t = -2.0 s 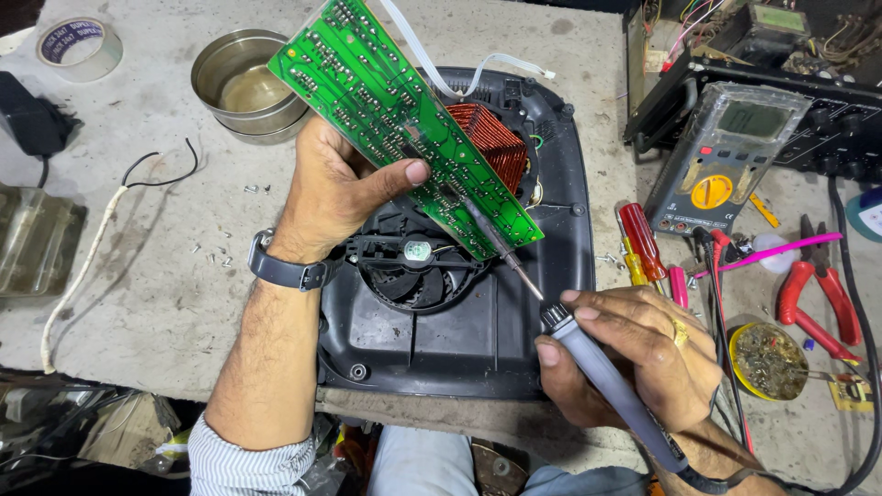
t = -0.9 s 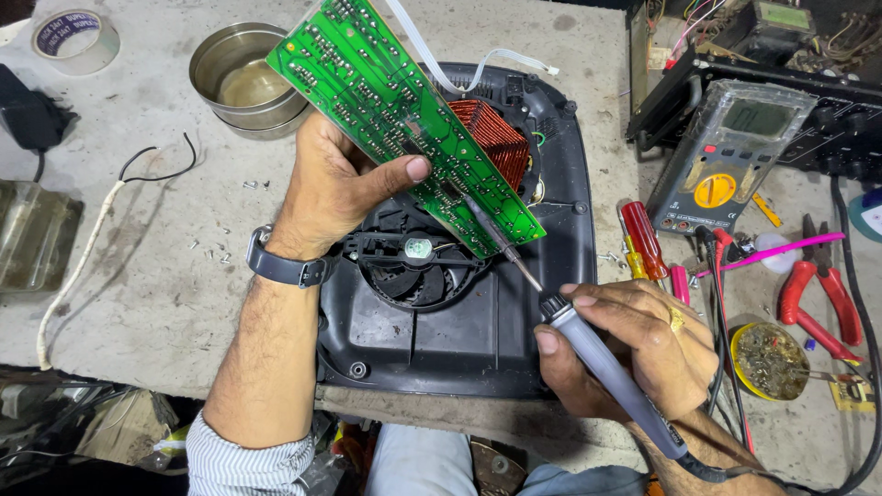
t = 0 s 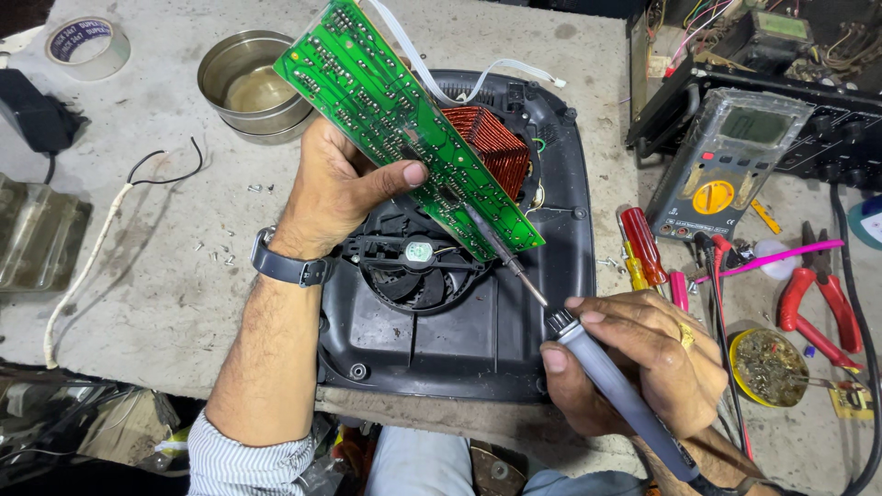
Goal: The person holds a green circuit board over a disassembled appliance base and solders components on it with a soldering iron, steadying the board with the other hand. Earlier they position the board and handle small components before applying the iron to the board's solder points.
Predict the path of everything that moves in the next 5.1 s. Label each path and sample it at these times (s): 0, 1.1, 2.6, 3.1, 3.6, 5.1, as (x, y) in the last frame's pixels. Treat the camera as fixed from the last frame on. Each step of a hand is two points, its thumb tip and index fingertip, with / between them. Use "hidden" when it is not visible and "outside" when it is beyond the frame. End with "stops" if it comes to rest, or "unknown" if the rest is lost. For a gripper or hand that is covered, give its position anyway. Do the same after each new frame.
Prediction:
green circuit board: (407, 131) (413, 130) (446, 188) (451, 217) (444, 180) (440, 170)
blue-grey soldering iron: (583, 349) (588, 352) (666, 285) (745, 254) (768, 264) (586, 290)
left hand: (424, 174)/(416, 126) (418, 154)/(405, 104) (423, 170)/(382, 121) (476, 192)/(501, 171) (428, 61)/(412, 26) (427, 170)/(439, 132)
right hand: (552, 333)/(604, 316) (556, 335)/(605, 316) (637, 271)/(692, 257) (721, 226)/(767, 219) (751, 247)/(794, 236) (571, 290)/(612, 265)

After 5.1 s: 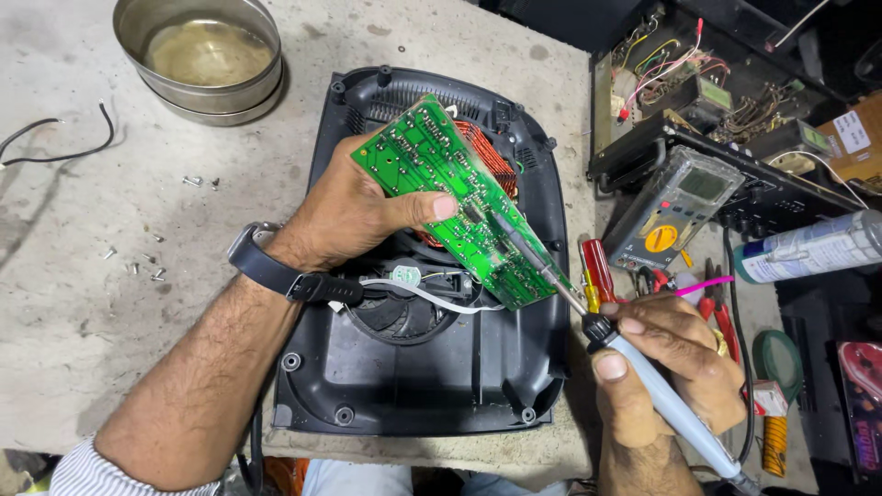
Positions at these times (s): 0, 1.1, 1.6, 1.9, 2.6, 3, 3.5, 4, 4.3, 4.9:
blue-grey soldering iron: (617, 350) (606, 350) (604, 351) stops
right hand: (606, 351)/(639, 327) (584, 344)/(617, 326) (586, 350)/(619, 331) (584, 346)/(618, 327) (587, 345)/(619, 326) (585, 350)/(619, 331) (586, 349)/(620, 331) (588, 352)/(621, 332) (579, 349)/(614, 330) (577, 351)/(615, 331)

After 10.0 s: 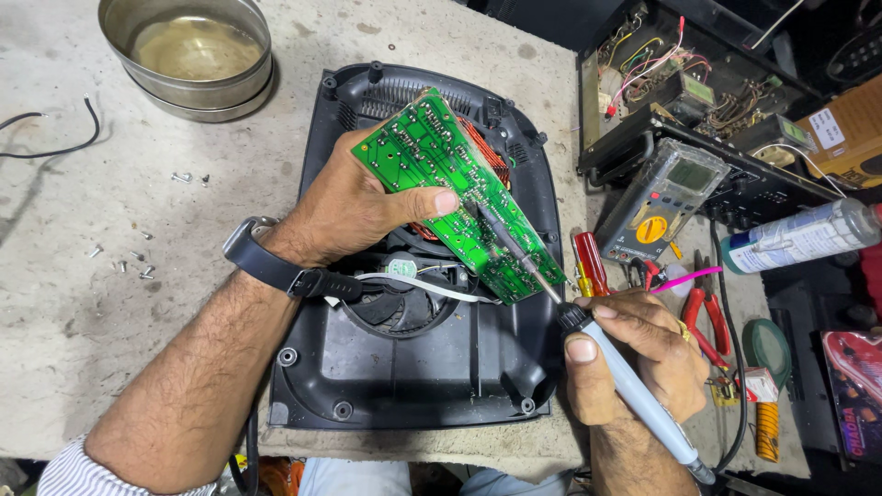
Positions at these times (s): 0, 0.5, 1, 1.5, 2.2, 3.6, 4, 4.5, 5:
blue-grey soldering iron: (594, 338) (590, 340) (593, 343) (590, 337) (588, 340) (642, 309) (634, 319) (651, 323) (632, 319)
left hand: (453, 205)/(459, 145) (454, 205)/(459, 146) (454, 205)/(459, 147) (454, 205)/(459, 150) (455, 205)/(459, 153) (454, 207)/(466, 168) stops
right hand: (577, 333)/(609, 317) (570, 337)/(609, 317) (576, 341)/(613, 323) (573, 334)/(607, 318) (570, 335)/(607, 321) (607, 288)/(633, 271) (594, 303)/(626, 271) (623, 303)/(654, 280) (601, 296)/(631, 272)

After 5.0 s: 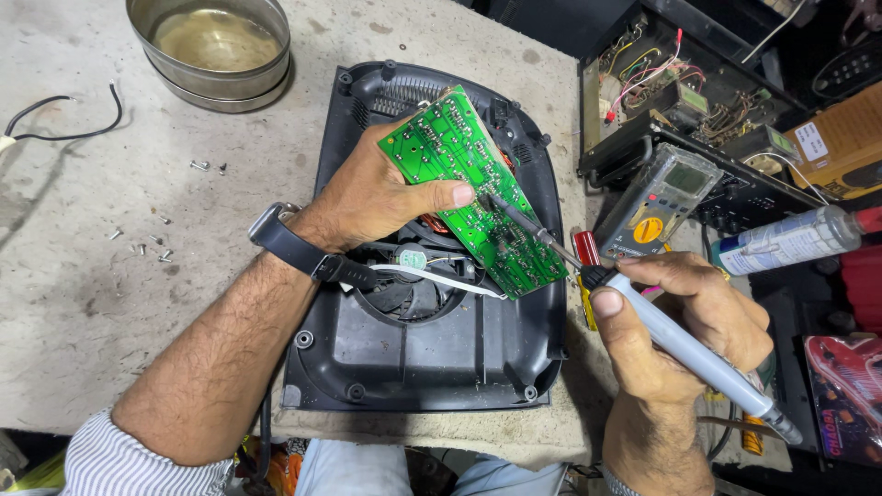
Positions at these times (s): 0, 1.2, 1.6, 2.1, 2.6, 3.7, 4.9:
blue-grey soldering iron: (637, 306) (636, 302) (635, 302) (630, 301) (631, 303) (653, 314) (632, 307)
right hand: (609, 283)/(636, 262) (609, 276)/(635, 256) (610, 279)/(639, 261) (602, 277)/(630, 261) (601, 277)/(633, 260) (627, 285)/(651, 270) (602, 282)/(630, 264)

